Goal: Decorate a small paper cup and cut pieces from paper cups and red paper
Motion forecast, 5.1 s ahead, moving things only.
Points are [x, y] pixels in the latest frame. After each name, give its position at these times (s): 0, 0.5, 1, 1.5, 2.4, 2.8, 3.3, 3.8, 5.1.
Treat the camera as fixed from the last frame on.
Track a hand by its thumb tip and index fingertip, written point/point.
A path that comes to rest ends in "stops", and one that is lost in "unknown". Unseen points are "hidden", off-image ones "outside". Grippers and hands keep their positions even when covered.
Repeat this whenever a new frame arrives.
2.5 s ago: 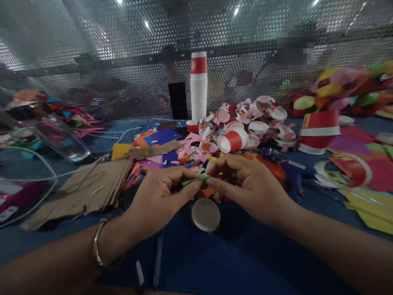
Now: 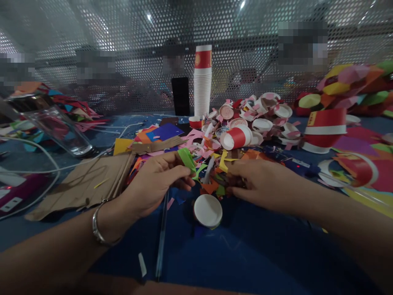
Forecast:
small green paper piece: [187, 160] [193, 159] [192, 157] [201, 166] [205, 169] [202, 169] [206, 176] [208, 177] [190, 160]
small dark scissors: hidden [227, 177] [224, 166] [221, 170] hidden hidden [220, 170] [220, 169] [211, 175]
left hand: [193, 170]/[194, 169] [194, 172]/[191, 175] [194, 166]/[186, 174] [203, 178]/[195, 185] [207, 182]/[200, 191] [203, 171]/[197, 184] [208, 179]/[206, 189] [208, 182]/[204, 197] [183, 164]/[186, 162]
right hand: [235, 186]/[236, 186] [224, 169]/[232, 178] [217, 162]/[225, 173] [209, 166]/[220, 182] [203, 179]/[211, 187] [212, 165]/[218, 179] [202, 184]/[214, 181] [203, 187]/[213, 182] [209, 168]/[211, 197]

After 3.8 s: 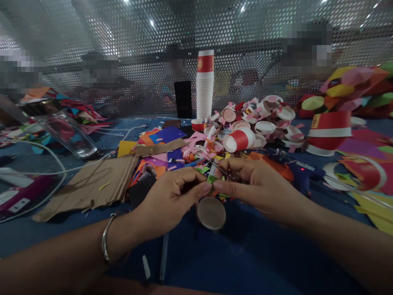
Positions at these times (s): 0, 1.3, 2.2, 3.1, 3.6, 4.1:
small green paper piece: [212, 179] [193, 163] [194, 163] [194, 163] [204, 170] [205, 172]
small dark scissors: [223, 171] [215, 178] [216, 177] stops
left hand: [212, 184]/[208, 199] [187, 166]/[190, 164] [187, 168]/[190, 166] [189, 167]/[192, 164] [202, 172]/[199, 172] [204, 172]/[199, 173]
right hand: [207, 189]/[217, 184] [213, 170]/[215, 200] [212, 168]/[215, 199] [213, 168]/[217, 199] [214, 168]/[221, 202] [212, 168]/[226, 201]

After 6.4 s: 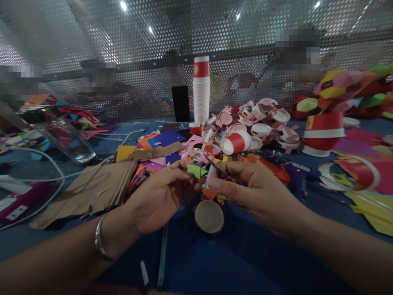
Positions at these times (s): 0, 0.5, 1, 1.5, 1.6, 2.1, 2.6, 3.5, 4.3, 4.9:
small green paper piece: [194, 170] [190, 169] [190, 169] [189, 167] [190, 169] [201, 182] [200, 183] [197, 186] [199, 191] [199, 186]
small dark scissors: [221, 172] [213, 178] [213, 178] [213, 178] [213, 178] [213, 184] [211, 186] [209, 190] [214, 183] [217, 178]
left hand: [193, 177]/[195, 169] [188, 175]/[191, 162] [189, 175]/[190, 161] [190, 171]/[184, 158] [191, 172]/[183, 159] [205, 186]/[194, 164] [203, 187]/[191, 165] [198, 190]/[186, 165] [205, 195]/[191, 170] [205, 192]/[191, 168]
right hand: [204, 186]/[211, 190] [211, 173]/[211, 204] [210, 171]/[211, 203] [211, 171]/[213, 205] [211, 172]/[213, 205] [209, 173]/[219, 214] [209, 175]/[222, 214] [206, 181]/[224, 215] [204, 183]/[227, 216] [201, 195]/[208, 191]

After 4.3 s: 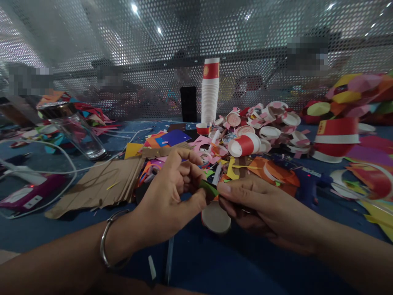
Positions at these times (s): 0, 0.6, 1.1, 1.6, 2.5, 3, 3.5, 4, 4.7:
small green paper piece: [209, 189] [209, 185] [212, 188] [213, 190] [203, 171] [205, 174] [205, 174] [205, 174] [202, 170]
small dark scissors: [224, 182] [228, 178] [230, 176] [230, 176] [225, 180] [219, 181] stops
left hand: [215, 193]/[202, 168] [214, 191]/[201, 167] [212, 172]/[210, 187] [211, 178]/[204, 182] [201, 169]/[197, 173] [203, 174]/[200, 177] [203, 174]/[200, 177] [203, 175]/[200, 177] [200, 169]/[196, 172]
right hand: [215, 181]/[237, 215] [211, 193]/[218, 190] [215, 196]/[225, 194] [214, 191]/[222, 191] [211, 189]/[218, 195] [212, 188]/[224, 203] [213, 187]/[233, 205] stops

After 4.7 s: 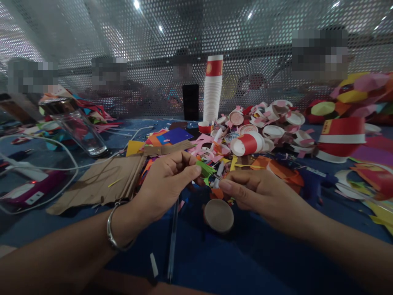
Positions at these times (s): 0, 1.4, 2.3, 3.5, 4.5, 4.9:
right hand: [216, 184]/[238, 202] [215, 184]/[240, 202] [218, 182]/[242, 203] [217, 184]/[241, 204] [216, 183]/[232, 204] [214, 183]/[228, 205]

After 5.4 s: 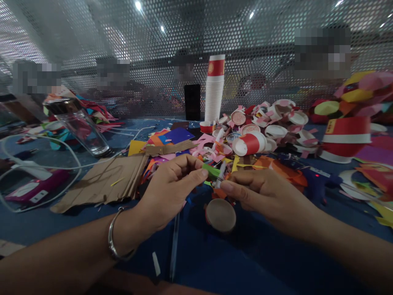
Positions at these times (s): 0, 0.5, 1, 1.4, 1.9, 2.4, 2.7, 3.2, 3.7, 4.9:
small green paper piece: [211, 170] [211, 170] [211, 171] [209, 169] [215, 176] [217, 177] [218, 181] [219, 191] [219, 178] [225, 185]
small dark scissors: [223, 180] [223, 181] [223, 181] [226, 174] [233, 172] [234, 174] [233, 176] [233, 178] [238, 166] [241, 171]
left hand: [209, 170]/[203, 174] [209, 170]/[204, 173] [208, 170]/[203, 173] [206, 168]/[201, 173] [215, 175]/[207, 181] [216, 178]/[210, 182] [220, 182]/[217, 179] [220, 199]/[216, 197] [213, 180]/[221, 183] [227, 189]/[218, 191]
right hand: [218, 184]/[240, 204] [218, 185]/[243, 205] [219, 185]/[245, 205] [222, 180]/[241, 197] [217, 182]/[223, 188] [216, 187]/[222, 188] [217, 191]/[229, 192] [218, 198]/[225, 195] [227, 178]/[238, 188] [221, 189]/[235, 190]

